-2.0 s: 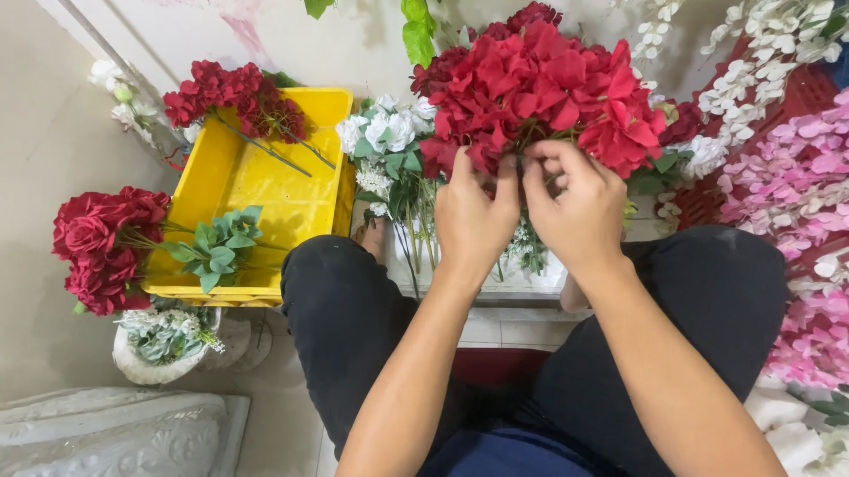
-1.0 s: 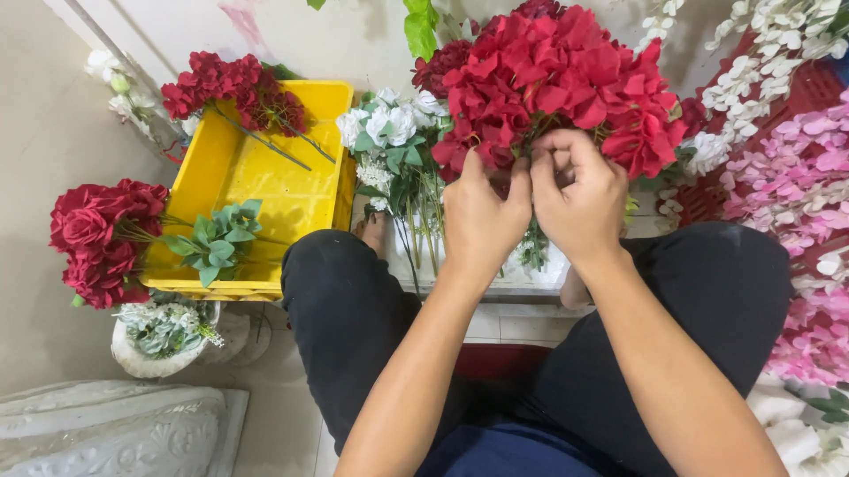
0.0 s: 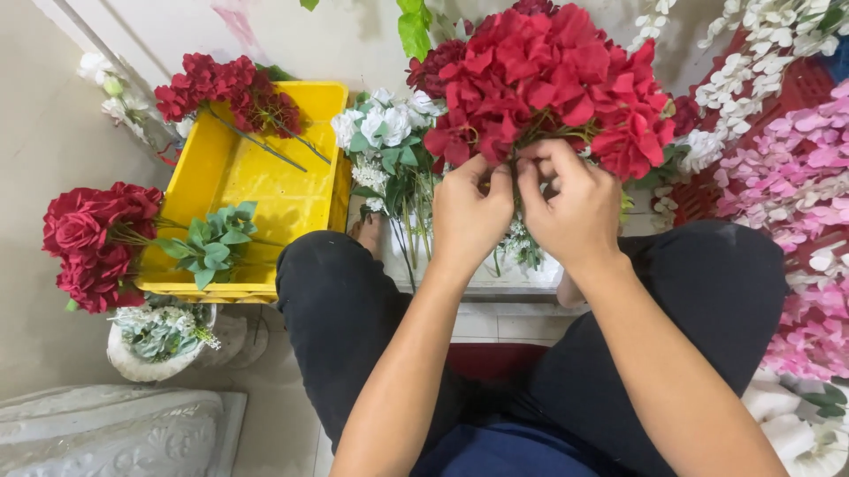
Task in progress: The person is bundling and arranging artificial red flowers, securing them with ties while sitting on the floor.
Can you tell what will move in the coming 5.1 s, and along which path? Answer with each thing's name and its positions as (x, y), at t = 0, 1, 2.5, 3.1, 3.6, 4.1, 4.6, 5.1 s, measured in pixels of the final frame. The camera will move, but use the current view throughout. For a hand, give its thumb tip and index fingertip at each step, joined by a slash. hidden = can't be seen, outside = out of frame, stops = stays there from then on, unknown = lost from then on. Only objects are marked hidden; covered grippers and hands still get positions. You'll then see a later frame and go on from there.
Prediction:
bright red artificial hydrangea bunch: (541, 95) (515, 97) (554, 95) (562, 99) (540, 96) (527, 99) (511, 105) (515, 104)
left hand: (503, 168)/(511, 183) (499, 155)/(496, 150) (521, 164)/(523, 159) (524, 165)/(526, 156) (520, 167)/(513, 160) (511, 165)/(499, 153) (513, 177)/(502, 151) (514, 178)/(506, 152)
right hand: (525, 161)/(525, 163) (511, 159)/(509, 146) (544, 139)/(543, 161) (551, 128)/(554, 162) (527, 134)/(529, 148) (526, 158)/(527, 167) (518, 157)/(528, 154) (522, 159)/(534, 159)

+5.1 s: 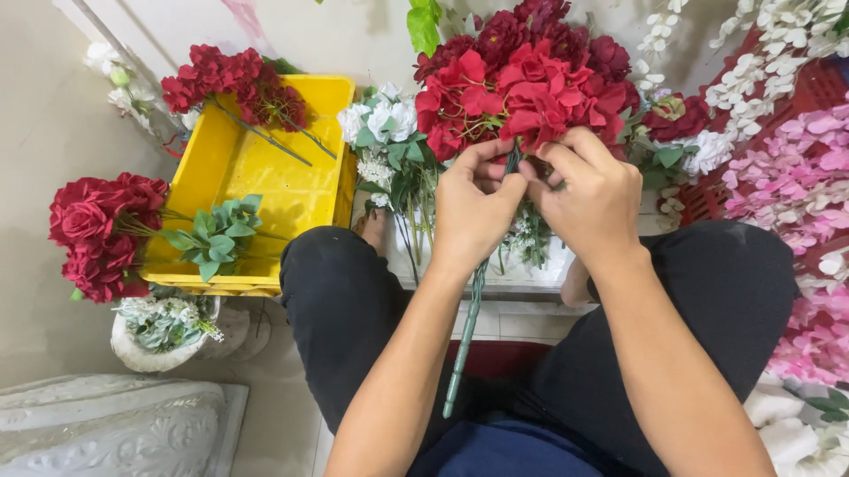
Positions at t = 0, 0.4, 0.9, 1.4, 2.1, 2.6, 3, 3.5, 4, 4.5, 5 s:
bright red artificial hydrangea bunch: (520, 101) (517, 101) (519, 100) (523, 101) (503, 100) (513, 102) (505, 104) (499, 107) (500, 107) (485, 95) (498, 90)
left hand: (519, 176)/(510, 149) (519, 180)/(515, 147) (518, 182)/(522, 147) (520, 187)/(527, 152) (509, 172)/(498, 144) (505, 167)/(500, 144) (507, 167)/(502, 143) (509, 170)/(500, 146) (507, 171)/(497, 147) (497, 164)/(484, 137) (512, 170)/(506, 133)
right hand: (527, 156)/(539, 157) (527, 150)/(539, 155) (539, 140)/(547, 151) (555, 134)/(563, 138) (531, 153)/(535, 140) (526, 144)/(534, 143) (526, 144)/(536, 149) (517, 143)/(539, 149) (514, 146)/(535, 140) (532, 150)/(525, 171) (515, 143)/(520, 150)

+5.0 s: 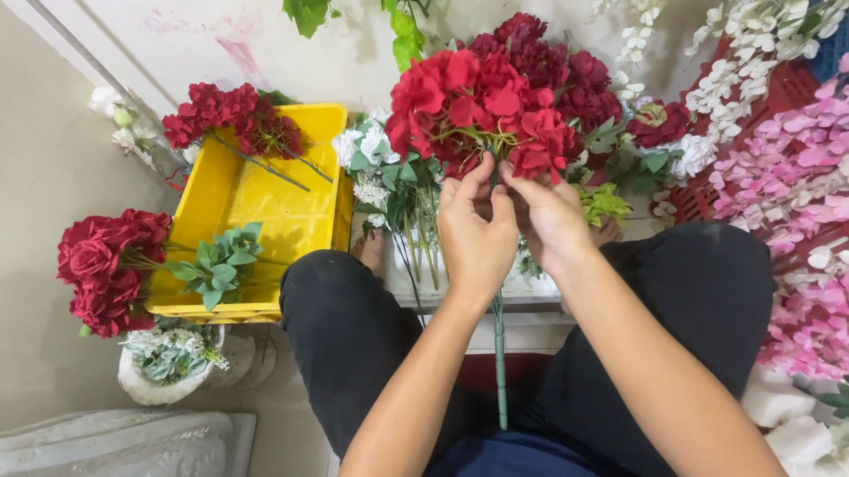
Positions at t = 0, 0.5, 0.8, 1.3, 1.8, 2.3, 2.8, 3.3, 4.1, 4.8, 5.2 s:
bright red artificial hydrangea bunch: (483, 114) (490, 117) (535, 116) (531, 110) (543, 101) (542, 148) (548, 174) (564, 167) (571, 173) (523, 197) (511, 232)
left hand: (500, 189)/(492, 154) (503, 184)/(493, 152) (528, 195)/(515, 155) (517, 198)/(514, 164) (504, 188)/(504, 159) (587, 231)/(490, 110) (542, 222)/(536, 206) (601, 216)/(566, 143) (558, 228)/(531, 152) (487, 231)/(494, 203) (479, 254)/(485, 230)
right hand: (503, 162)/(508, 169) (507, 162)/(499, 173) (524, 162)/(516, 166) (514, 152)/(513, 156) (511, 170)/(500, 175) (500, 189)/(493, 194) (531, 230)/(526, 232) (541, 252)/(541, 254) (522, 246)/(536, 247) (550, 264)/(558, 270) (535, 277)/(534, 223)

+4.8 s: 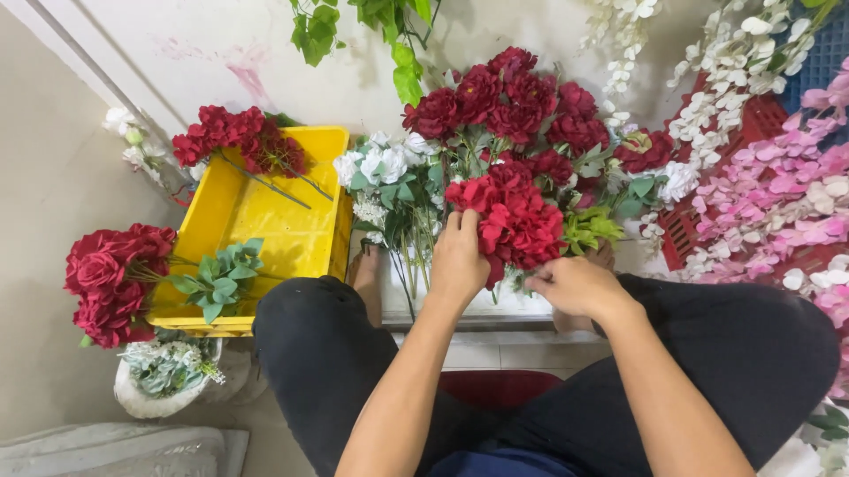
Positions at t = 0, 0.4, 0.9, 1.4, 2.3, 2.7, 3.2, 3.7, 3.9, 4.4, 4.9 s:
bright red artificial hydrangea bunch: (507, 220) (497, 253) (503, 251) (499, 256) (497, 244) (493, 236) (502, 233) (507, 232) (506, 233) (501, 248) (503, 247)
left hand: (473, 252)/(480, 226) (467, 274)/(472, 251) (517, 285)/(497, 258) (504, 273)/(490, 256) (485, 275)/(504, 265) (512, 271)/(498, 252) (496, 276)/(507, 245) (502, 268)/(500, 231) (508, 261)/(500, 230) (517, 302)/(499, 229) (505, 263)/(493, 233)
right hand: (534, 283)/(542, 290) (519, 296)/(518, 245) (532, 288)/(544, 240) (531, 271)/(543, 261) (540, 289)/(529, 241) (520, 286)/(516, 234) (526, 285)/(520, 236) (524, 270)/(530, 234) (514, 283)/(522, 229) (535, 282)/(524, 244) (515, 277)/(524, 220)

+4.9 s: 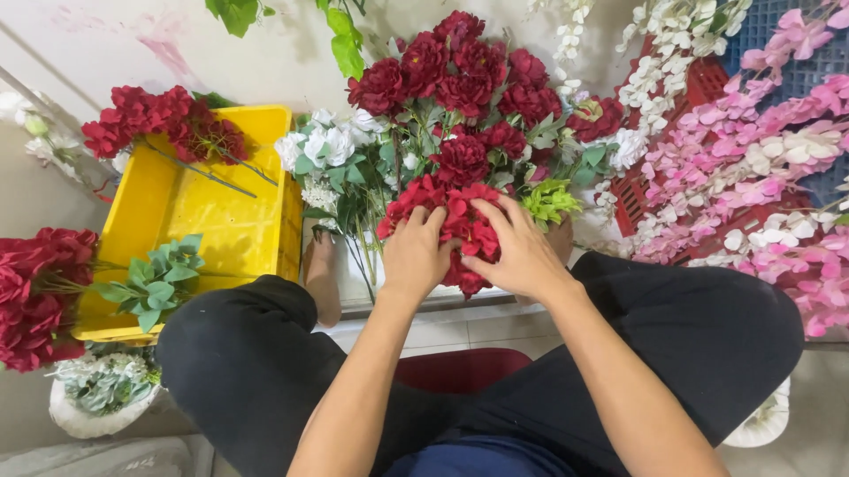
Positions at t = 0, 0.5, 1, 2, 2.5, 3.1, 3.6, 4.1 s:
left hand: (457, 246)/(443, 216) (479, 265)/(455, 219) (451, 252)/(451, 233) (472, 236)/(453, 201) (450, 262)/(443, 200) (444, 257)/(450, 228) (443, 260)/(457, 224) (469, 249)/(465, 238)
right hand: (467, 261)/(473, 201) (491, 252)/(485, 213) (494, 245)/(493, 223) (486, 263)/(493, 220) (475, 271)/(472, 195) (488, 261)/(488, 215) (483, 267)/(475, 220) (479, 268)/(477, 233)

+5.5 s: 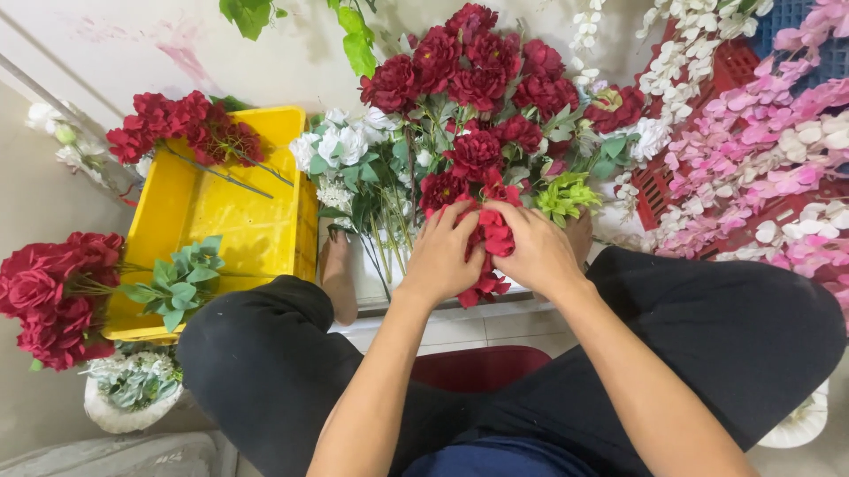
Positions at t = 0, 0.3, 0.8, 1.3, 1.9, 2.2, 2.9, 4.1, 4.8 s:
bright red artificial hydrangea bunch: (488, 236) (487, 232) (485, 237) (489, 238) (485, 245) (486, 249) (491, 236) (498, 246) (470, 207)
left hand: (483, 251)/(482, 218) (488, 273)/(486, 201) (460, 259)/(470, 219) (484, 277)/(470, 200) (461, 262)/(487, 221) (461, 267)/(474, 223) (489, 276)/(510, 219) (500, 291)/(502, 211) (478, 225)/(434, 182)
right hand: (497, 257)/(491, 208) (503, 249)/(502, 207) (482, 270)/(497, 201) (501, 254)/(501, 222) (494, 281)/(499, 207) (496, 281)/(487, 206) (514, 262)/(506, 236) (515, 255)/(501, 227) (472, 290)/(474, 267)

